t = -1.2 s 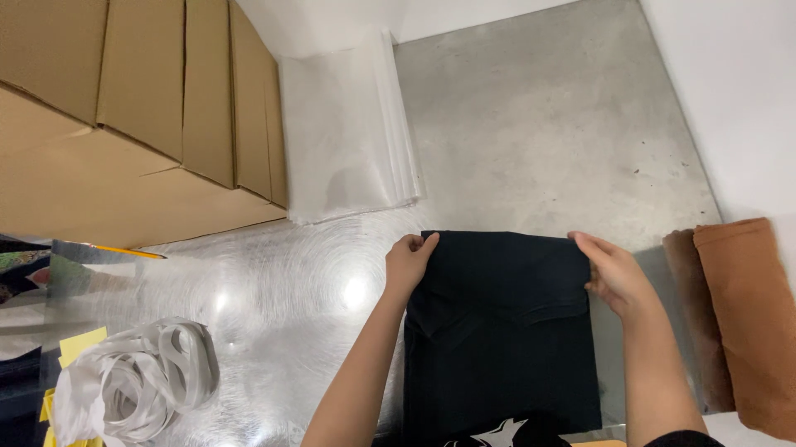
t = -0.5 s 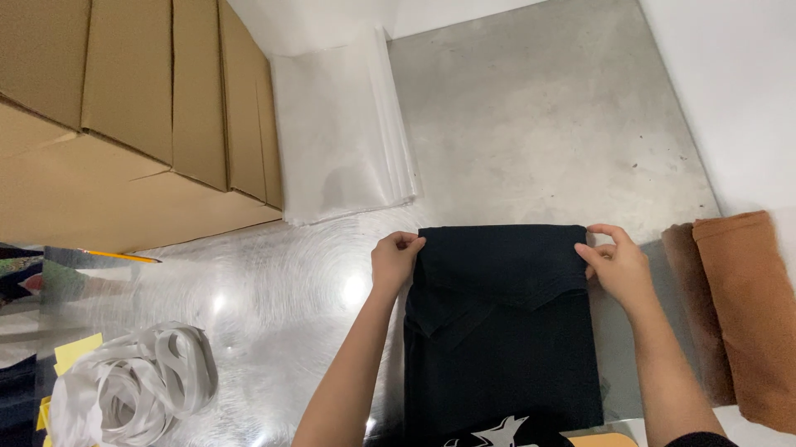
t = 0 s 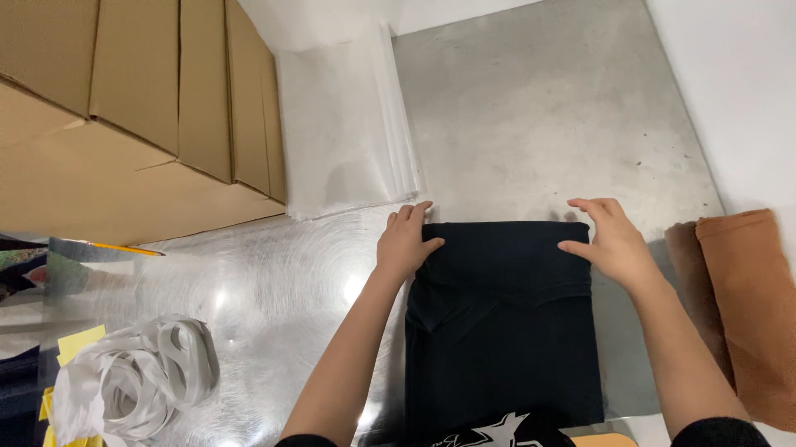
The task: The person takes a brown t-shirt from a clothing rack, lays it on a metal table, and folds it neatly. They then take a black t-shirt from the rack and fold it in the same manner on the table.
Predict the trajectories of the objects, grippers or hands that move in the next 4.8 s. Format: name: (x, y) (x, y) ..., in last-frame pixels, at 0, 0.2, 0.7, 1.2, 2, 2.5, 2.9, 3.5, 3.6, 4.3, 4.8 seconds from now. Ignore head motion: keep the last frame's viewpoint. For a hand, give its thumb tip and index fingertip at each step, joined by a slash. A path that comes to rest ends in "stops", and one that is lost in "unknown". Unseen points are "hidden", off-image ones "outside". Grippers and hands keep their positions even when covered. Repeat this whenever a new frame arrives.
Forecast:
black t-shirt: (504, 323) (504, 324) (502, 351) (501, 356) (499, 395) (497, 390) (498, 365) (492, 367) (493, 370) (491, 394) (488, 410)
left hand: (441, 241)/(428, 205) (438, 245)/(438, 227) (425, 294)/(428, 291) (437, 290)/(439, 266) (432, 375)/(440, 366) (438, 360)/(421, 314) (431, 311)/(427, 277) (423, 318)/(429, 291) (421, 319)/(430, 297) (418, 363)/(423, 349) (416, 394)/(417, 396)
right hand: (562, 244)/(570, 205) (560, 244)/(559, 222) (584, 298)/(577, 279) (544, 293)/(548, 259) (586, 362)/(566, 355) (537, 362)/(539, 318) (549, 298)/(537, 273) (536, 314)/(539, 278) (535, 312)/(541, 269) (552, 359)/(552, 345) (500, 392)/(513, 339)

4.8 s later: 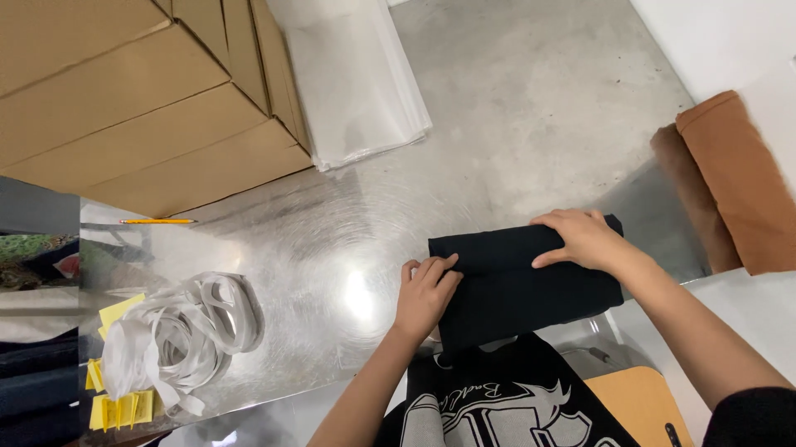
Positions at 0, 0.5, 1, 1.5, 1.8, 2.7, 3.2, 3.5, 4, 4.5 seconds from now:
black t-shirt: (522, 281) (521, 267) (513, 250) (518, 262) (516, 267) (512, 282) (504, 233) (503, 245) (505, 264) (508, 281)
left hand: (456, 277)/(457, 276) (462, 255)/(450, 220) (448, 213)/(451, 181) (450, 239)/(454, 211) (454, 233)/(452, 227) (459, 273)/(470, 251) (459, 217)/(454, 198) (456, 241)/(456, 210) (447, 273)/(448, 264) (444, 289)/(458, 263)
right hand: (530, 265)/(534, 225) (533, 239)/(527, 209) (535, 209)/(530, 175) (540, 217)/(543, 186) (537, 234)/(546, 208) (551, 266)/(550, 238) (545, 231)/(541, 196) (542, 241)/(548, 219) (533, 278)/(538, 246) (524, 303)/(530, 260)

